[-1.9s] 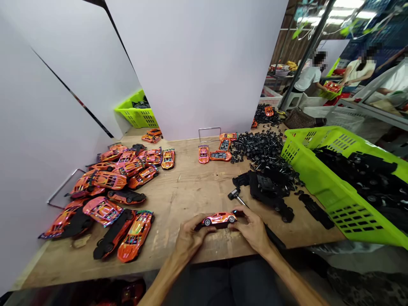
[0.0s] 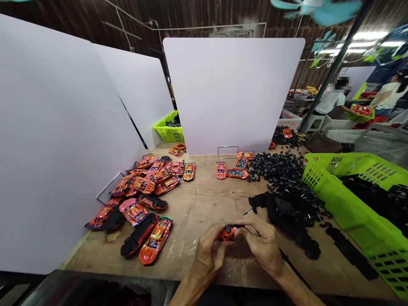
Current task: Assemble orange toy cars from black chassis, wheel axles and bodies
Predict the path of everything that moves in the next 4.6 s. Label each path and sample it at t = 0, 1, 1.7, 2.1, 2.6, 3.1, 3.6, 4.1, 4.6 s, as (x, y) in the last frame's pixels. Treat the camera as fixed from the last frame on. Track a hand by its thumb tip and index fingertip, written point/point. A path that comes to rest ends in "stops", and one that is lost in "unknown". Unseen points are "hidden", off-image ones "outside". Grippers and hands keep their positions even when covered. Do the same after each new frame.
orange toy car: (229, 232) (165, 181) (141, 169) stops
black car chassis: hidden hidden (276, 207) (269, 204) (260, 195) (226, 214) (227, 210) (222, 213) (223, 228)
wheel axle: hidden hidden hidden hidden hidden hidden (222, 200) (213, 205) (213, 205)
black car chassis: hidden (285, 211) (293, 196) (298, 195) (291, 197) stops
left hand: (229, 241)/(231, 229) (177, 182)/(167, 181) (266, 190)/(264, 189) (272, 195)/(265, 191) (250, 188)/(245, 191) (218, 212)/(216, 211) (225, 207)/(219, 210) (219, 206)/(211, 210) (219, 219)/(211, 223)
right hand: (238, 228)/(233, 227) (296, 219)/(286, 211) (310, 203)/(308, 202) (313, 202)/(312, 206) (279, 195)/(274, 199) (254, 170)/(257, 172) (220, 220)/(221, 199) (227, 183)/(226, 172) (233, 175)/(237, 172)

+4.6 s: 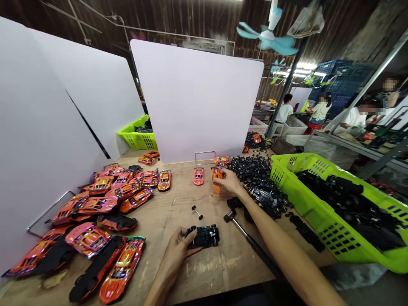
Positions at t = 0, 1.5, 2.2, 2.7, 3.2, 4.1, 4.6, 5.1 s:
orange car body: (217, 178) (206, 233) (203, 239) (203, 238) (211, 241) (218, 240) (218, 240) hidden
pink-orange car body: (198, 176) (198, 176) (198, 176) (198, 176) (198, 176) (200, 173) (211, 184) (211, 184)
left hand: (199, 228)/(191, 234) (192, 223)/(196, 226) (202, 228)/(199, 235) (204, 230)/(200, 236) (196, 217)/(192, 228) (208, 179)/(204, 169) (206, 169)/(205, 164) (207, 166)/(205, 162)
right hand: (213, 180)/(216, 177) (206, 250)/(204, 230) (202, 257)/(205, 229) (202, 258)/(207, 230) (210, 259)/(212, 230) (221, 219)/(216, 204) unknown

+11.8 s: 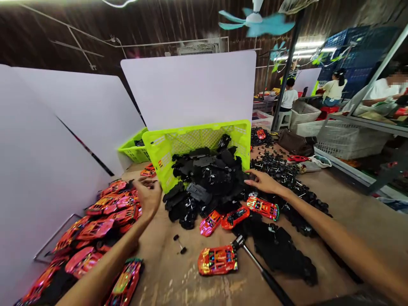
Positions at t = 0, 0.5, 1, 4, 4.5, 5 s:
orange car body: (235, 218) (235, 218) (249, 217) (349, 209) stops
orange car body with shiny print: (263, 207) (263, 207) (257, 204) (326, 202) stops
bunch of black chassis: (280, 249) (280, 249) (280, 249) (293, 248) (287, 241) (287, 241)
left hand: (166, 185)/(155, 179) (215, 234)/(211, 220) (222, 231)/(218, 222) (305, 231)/(291, 215) (190, 182)/(186, 181) (187, 213)/(178, 201)
right hand: (247, 181)/(245, 175) (242, 199)/(237, 191) (262, 228)/(258, 220) (296, 200)/(288, 194) (294, 186)/(295, 179) (284, 188)/(284, 180)

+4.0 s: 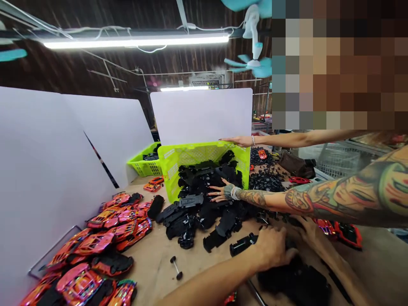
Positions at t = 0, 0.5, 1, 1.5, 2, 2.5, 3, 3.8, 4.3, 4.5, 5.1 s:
orange car body: (215, 286) (215, 286) (215, 286) (215, 286) (225, 285) (208, 266) (203, 287) (225, 302) (221, 295) stops
hammer with black handle: (256, 294) (256, 294) (256, 294) (256, 294) (256, 294) (256, 294) (260, 302) (285, 274) stops
bunch of black chassis: (293, 276) (285, 266) (285, 266) (283, 268) (271, 237) (266, 235) stops
left hand: (304, 256)/(290, 238) (192, 197)/(188, 196) (186, 229)/(178, 217) (188, 263)/(186, 239) (227, 298)/(224, 271) (209, 275)/(211, 264) (215, 301)/(206, 277) (224, 298)/outside outside/(224, 291) outside/(218, 292) outside/(216, 291)
right hand: (296, 223)/(288, 216) (292, 207)/(294, 201) (282, 209)/(283, 200) (299, 304)/(285, 267) (284, 252)/(278, 234) (312, 259)/(303, 247) (267, 304)/(264, 274) outside/(230, 290) outside/(236, 294) outside/(235, 292) outside/(229, 291)

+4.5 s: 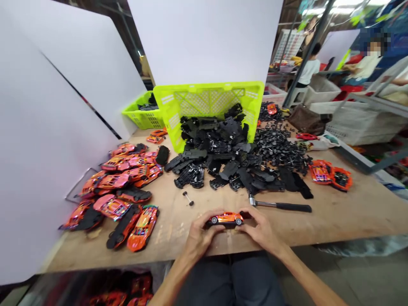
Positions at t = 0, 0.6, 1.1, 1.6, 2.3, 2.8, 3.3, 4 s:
orange car body: (226, 218) (225, 217) (228, 213) (228, 212) (224, 218) (224, 221) (234, 219) (229, 210)
left hand: (223, 225)/(224, 214) (225, 226)/(223, 213) (227, 212)/(225, 207) (233, 214)/(229, 205) (222, 222)/(221, 213) (224, 225)/(225, 221) (235, 225)/(231, 221) (231, 215)/(228, 206)
right hand: (237, 224)/(237, 214) (239, 223)/(234, 213) (247, 219)/(239, 209) (242, 217)/(234, 207) (233, 224)/(233, 209) (229, 221)/(231, 216) (230, 225)/(233, 215) (238, 219)/(235, 210)

